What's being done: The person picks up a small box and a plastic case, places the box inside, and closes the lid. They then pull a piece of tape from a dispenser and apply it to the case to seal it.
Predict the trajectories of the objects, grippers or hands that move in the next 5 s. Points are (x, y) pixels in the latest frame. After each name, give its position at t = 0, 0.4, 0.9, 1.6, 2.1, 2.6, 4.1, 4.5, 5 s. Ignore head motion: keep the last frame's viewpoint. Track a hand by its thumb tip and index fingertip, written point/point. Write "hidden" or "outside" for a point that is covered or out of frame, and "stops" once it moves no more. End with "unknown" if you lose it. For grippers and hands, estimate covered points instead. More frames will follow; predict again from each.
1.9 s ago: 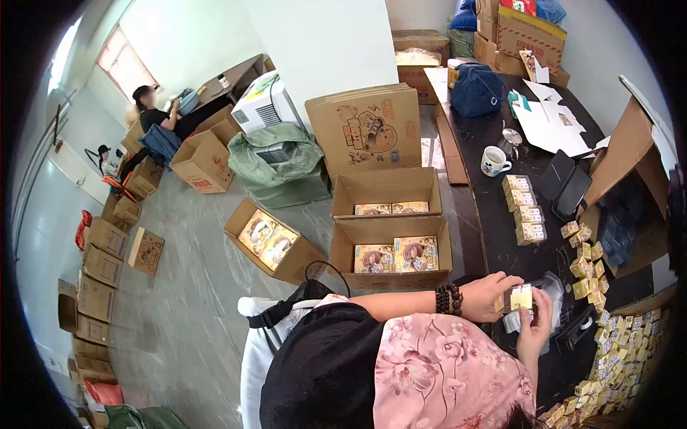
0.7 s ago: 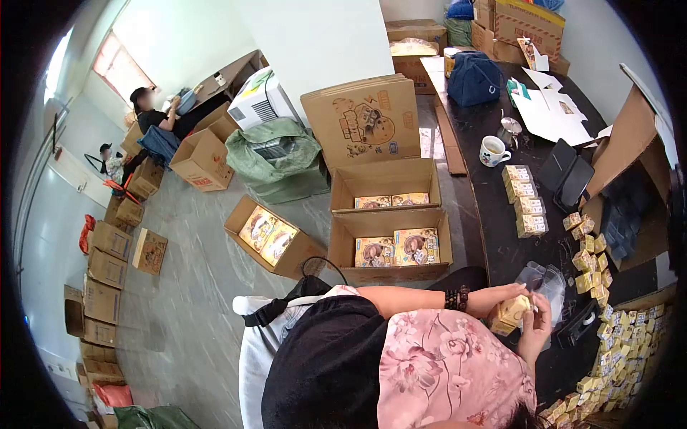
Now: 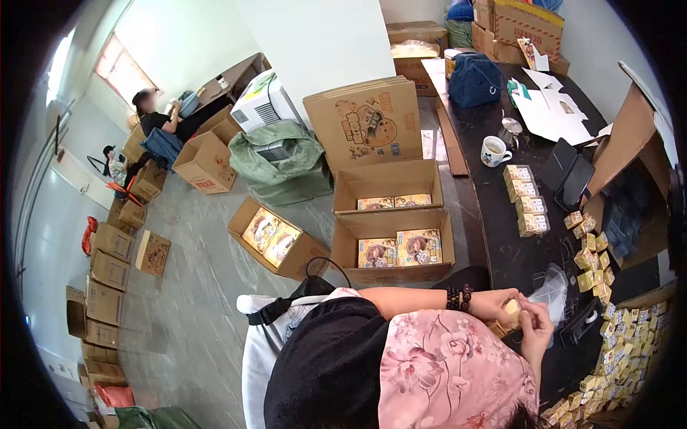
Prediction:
clear plastic case filled with yellow boxes: (508, 315) (508, 320) (488, 319) (504, 313) (520, 291) (511, 300) (491, 179) stops
clear plastic folding case: hidden hidden hidden hidden hidden hidden (547, 314) (513, 311) (514, 312)
piece of clear tape: hidden hidden hidden (567, 340) (543, 308) (530, 296) hidden hidden hidden
left hand: (508, 329)/(524, 306) (516, 322)/(522, 310) (519, 307)/(521, 309) (538, 295)/(539, 302) (539, 299)/(550, 279) (529, 286)/(537, 278) (536, 307)/(543, 286) (516, 312)/(514, 304) (501, 326)/(500, 317)
right hand: (524, 312)/(526, 309) (517, 322)/(518, 314) (578, 342)/(577, 341) (565, 342)/(561, 343) (547, 314)/(542, 316) (528, 299)/(526, 316) (552, 326)/(552, 327) (533, 320)/(534, 312) (511, 327)/(517, 299)

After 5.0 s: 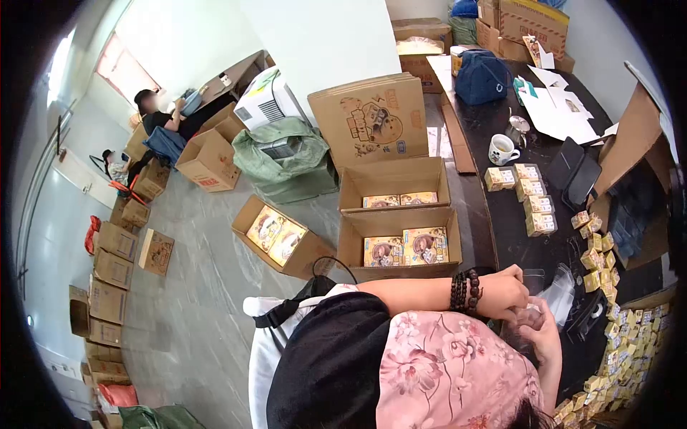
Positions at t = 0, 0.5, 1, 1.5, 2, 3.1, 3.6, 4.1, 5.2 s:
clear plastic folding case: (523, 313) (524, 319) (524, 341) (543, 313) (581, 285) (568, 279) (560, 292) (568, 303) (548, 325)
small yellow box: (615, 313) (615, 313) (615, 313) (618, 295) (585, 315) (554, 318) (573, 304) (574, 299) (547, 320)
left hand: (510, 328)/(509, 318) (513, 329)/(511, 321) (511, 332)/(520, 331) (530, 317)/(541, 308) (562, 326)/(579, 279) (557, 303)/(561, 267) (552, 308)/(567, 290) (544, 318)/(551, 313) (543, 324)/(563, 311)
right hand: (520, 329)/(526, 301) (510, 340)/(524, 303) (610, 335)/(617, 334) (610, 305)/(622, 285) (581, 329)/(599, 315) (551, 330)/(572, 301) (573, 313)/(587, 292) (578, 312)/(585, 302) (557, 323)/(557, 319)

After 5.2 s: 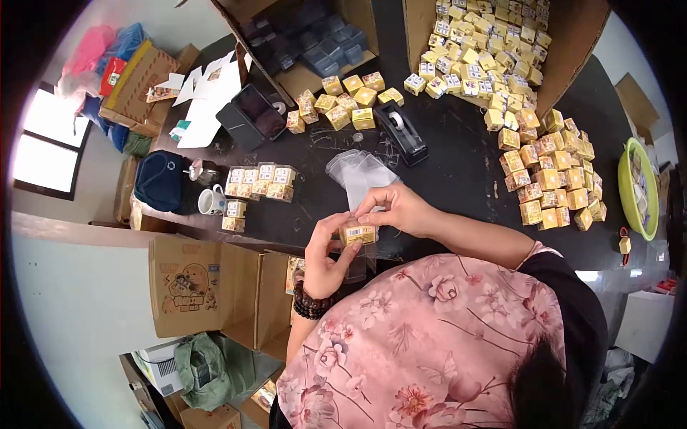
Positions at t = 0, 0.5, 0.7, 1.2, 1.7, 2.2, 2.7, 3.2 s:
clear plastic folding case: (360, 238) (354, 234) (353, 231) (348, 281) (328, 217) (333, 239) (336, 254) (341, 252)
small yellow box: (359, 232) (356, 228) (350, 222) (327, 298) (328, 229) (328, 245) (335, 263) (354, 261)
small yellow box: (435, 87) (435, 87) (435, 87) (433, 86) (396, 166) (356, 238) (331, 251) (335, 248)
left hand: (357, 243)/(347, 217) (354, 237)/(347, 211) (343, 231)/(337, 214) (329, 312)/(343, 279) (344, 234)/(314, 203) (330, 250)/(321, 221) (359, 260)/(328, 225) (349, 262)/(339, 226)
right hand: (363, 223)/(359, 219) (362, 215)/(359, 216) (372, 198)/(363, 197) (443, 97)/(426, 85) (406, 148)/(377, 145) (345, 212)/(351, 216) (353, 253)/(345, 245) (350, 244)/(340, 227)

